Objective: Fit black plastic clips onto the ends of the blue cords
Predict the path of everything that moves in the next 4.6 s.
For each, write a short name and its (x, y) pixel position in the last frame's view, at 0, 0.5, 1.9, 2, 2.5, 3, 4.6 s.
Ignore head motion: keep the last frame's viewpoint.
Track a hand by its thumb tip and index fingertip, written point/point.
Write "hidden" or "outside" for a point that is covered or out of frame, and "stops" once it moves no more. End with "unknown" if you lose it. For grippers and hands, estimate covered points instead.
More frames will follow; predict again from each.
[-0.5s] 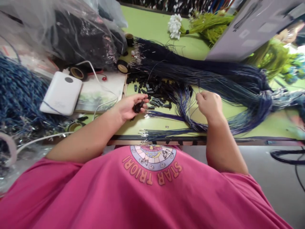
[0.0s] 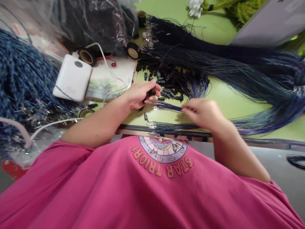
handful of black plastic clips: (150, 94) (152, 94) (154, 100) (154, 100) (153, 102) (151, 104) hidden
black plastic clip: hidden (158, 89) (165, 104) (165, 104) (165, 106) (157, 110) (166, 102)
thin blue cord: hidden (169, 119) (170, 106) (170, 106) (169, 107) (168, 110) (172, 106)
left hand: (158, 82)/(158, 90) (161, 96)/(161, 94) (163, 108)/(164, 104) (163, 107)/(164, 103) (164, 108)/(164, 106) (154, 111)/(157, 110) (165, 102)/(165, 100)
right hand: (183, 109)/(182, 110) (174, 121)/(171, 122) (169, 107)/(169, 111) (169, 107)/(168, 112) (169, 107)/(168, 112) (173, 106)/(170, 108) (170, 108)/(172, 111)

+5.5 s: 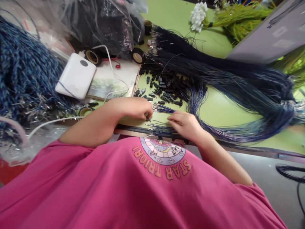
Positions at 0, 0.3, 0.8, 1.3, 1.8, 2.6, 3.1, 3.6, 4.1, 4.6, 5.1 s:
handful of black plastic clips: (147, 114) (152, 102) hidden hidden hidden hidden hidden hidden hidden hidden hidden
black plastic clip: hidden hidden (162, 103) (163, 103) (165, 103) (162, 106) (158, 110) (159, 111) (163, 107) (166, 106) (167, 108)
thin blue cord: hidden (162, 120) (170, 107) (172, 107) (170, 108) (170, 108) (169, 112) (171, 113) (177, 105) (176, 107) (174, 109)
left hand: (145, 118)/(149, 118) (153, 108)/(160, 104) (160, 107)/(164, 104) (161, 104)/(163, 102) (163, 105)/(164, 102) (160, 108)/(162, 106) (156, 111)/(158, 109) (157, 112)/(159, 111) (162, 108)/(163, 106) (165, 107)/(165, 105) (165, 107)/(165, 105)
right hand: (172, 120)/(169, 121) (165, 120)/(164, 123) (170, 108)/(168, 111) (174, 107)/(170, 109) (171, 109)/(170, 114) (172, 106)/(169, 110) (173, 108)/(170, 110) (176, 110)/(173, 113) (180, 106)/(176, 106) (179, 107)/(175, 109) (175, 108)/(172, 111)

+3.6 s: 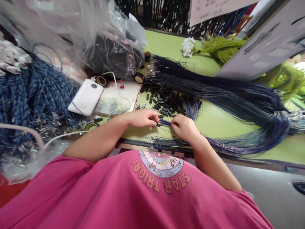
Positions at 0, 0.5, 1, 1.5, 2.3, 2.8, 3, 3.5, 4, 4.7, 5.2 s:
black plastic clip: (158, 125) (161, 121) (164, 120) (165, 122) (167, 123) (166, 124) (167, 124) (167, 123) hidden hidden hidden
thin blue cord: (169, 126) (174, 119) (173, 120) (171, 123) (171, 124) (170, 125) (171, 125) (171, 124) (174, 119) (199, 112) hidden
left hand: (155, 125)/(157, 125) (160, 122)/(161, 120) (163, 121)/(163, 119) (163, 121)/(163, 119) (165, 124)/(164, 122) (164, 125)/(164, 123) (164, 126)/(165, 125) (166, 125)/(165, 123) (164, 120)/(163, 118) (158, 122)/(159, 121) (156, 121)/(161, 114)
right hand: (173, 123)/(171, 126) (176, 120)/(173, 119) (176, 121)/(172, 122) (172, 121)/(169, 124) (170, 124)/(170, 129) (170, 125)/(171, 130) (170, 126)/(170, 131) (170, 125)/(170, 130) (173, 125)/(171, 120) (198, 114)/(198, 115) (164, 133)/(164, 136)

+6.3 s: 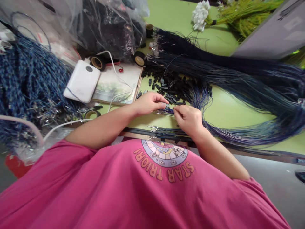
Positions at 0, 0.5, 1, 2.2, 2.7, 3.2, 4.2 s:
black plastic clip: (167, 106) (168, 110) (162, 113) (167, 107) (169, 111) hidden hidden
left hand: (166, 107)/(168, 104) (165, 110)/(167, 108) (160, 115)/(162, 115) (166, 108)/(168, 106) (168, 112)/(169, 110) (156, 111)/(164, 104) (165, 105)/(165, 102)
right hand: (176, 110)/(172, 112) (173, 110)/(171, 113) (175, 112)/(172, 113) (180, 109)/(176, 113) (172, 111)/(170, 114) (223, 97)/(222, 98) (166, 125)/(163, 124)

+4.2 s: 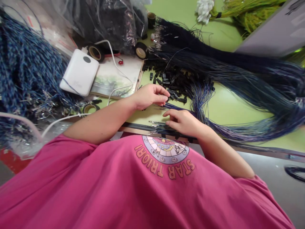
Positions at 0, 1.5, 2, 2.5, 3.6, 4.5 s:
black plastic clip: (168, 99) (163, 109) (163, 108) (170, 105) (172, 107) hidden
thin blue cord: (165, 122) (173, 110) (178, 107) (179, 107) (176, 109) hidden
left hand: (167, 100)/(168, 98) (161, 110)/(163, 108) (162, 110)/(164, 108) (168, 106)/(169, 102) (170, 108)/(171, 107) (154, 103)/(151, 100)
right hand: (167, 121)/(164, 119) (178, 107)/(174, 109) (183, 105)/(180, 108) (180, 107)/(178, 110) (175, 109)/(173, 112) (192, 115)/(190, 116)

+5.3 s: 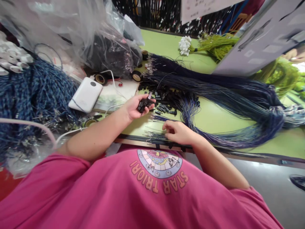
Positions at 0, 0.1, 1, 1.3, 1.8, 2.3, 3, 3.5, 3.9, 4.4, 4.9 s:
handful of black plastic clips: (144, 104) (147, 104) (147, 109) (147, 109) (148, 108) (148, 107) (146, 108) (148, 109) (148, 108) (149, 110) (149, 110)
thin blue cord: hidden hidden (167, 113) (167, 113) (168, 114) (167, 113) (164, 119) (164, 115) (167, 114) (165, 117) (165, 118)
left hand: (149, 95)/(152, 98) (151, 96)/(156, 99) (156, 112)/(158, 111) (157, 112)/(158, 111) (157, 113)/(157, 111) (157, 113)/(157, 111) (154, 115)/(155, 113) (155, 116)/(157, 113) (155, 114)/(157, 112) (158, 117)/(158, 115) (158, 118)/(158, 116)
right hand: (167, 134)/(163, 131) (161, 135)/(156, 130) (170, 115)/(167, 118) (170, 114)/(170, 120) (170, 114)/(170, 120) (169, 114)/(170, 120) (167, 120)/(165, 122) (166, 116)/(164, 116) (169, 115)/(168, 119) (165, 117)/(165, 121) (165, 118)/(165, 121)

